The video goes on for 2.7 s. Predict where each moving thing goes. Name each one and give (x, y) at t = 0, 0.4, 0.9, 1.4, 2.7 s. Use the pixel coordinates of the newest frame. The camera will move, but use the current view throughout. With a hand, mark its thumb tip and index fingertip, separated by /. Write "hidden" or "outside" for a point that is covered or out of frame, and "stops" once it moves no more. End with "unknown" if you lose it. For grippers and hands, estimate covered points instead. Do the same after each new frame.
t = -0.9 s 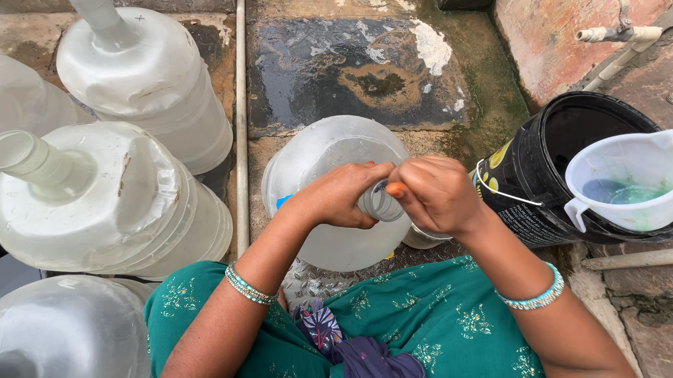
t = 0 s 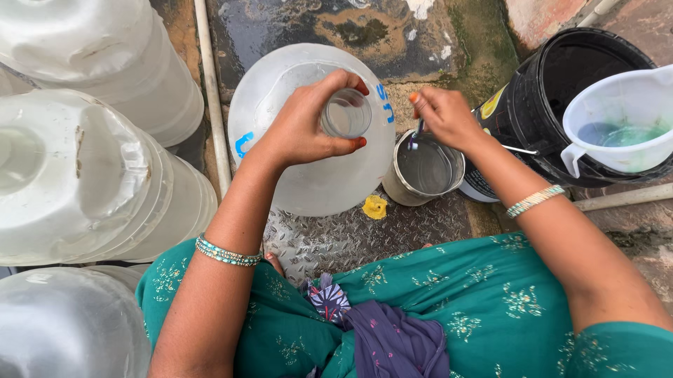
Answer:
clear water jug with blue lettering: (312, 130) (305, 112) (305, 103) (309, 106) (298, 131)
blue and purple toothbrush: (416, 134) (395, 137) (395, 137) hidden hidden
yellow sponge: (374, 207) (365, 207) (364, 209) (401, 148) (352, 129)
left hand: (361, 147)/(363, 91) (358, 122)/(354, 68) (355, 124)/(355, 70) (358, 116)/(355, 64) (345, 139)/(348, 84)
right hand: (413, 96)/(421, 109) (365, 195)/(359, 177) (362, 213)/(367, 199) (411, 144)/(405, 141) (382, 126)/(378, 93)

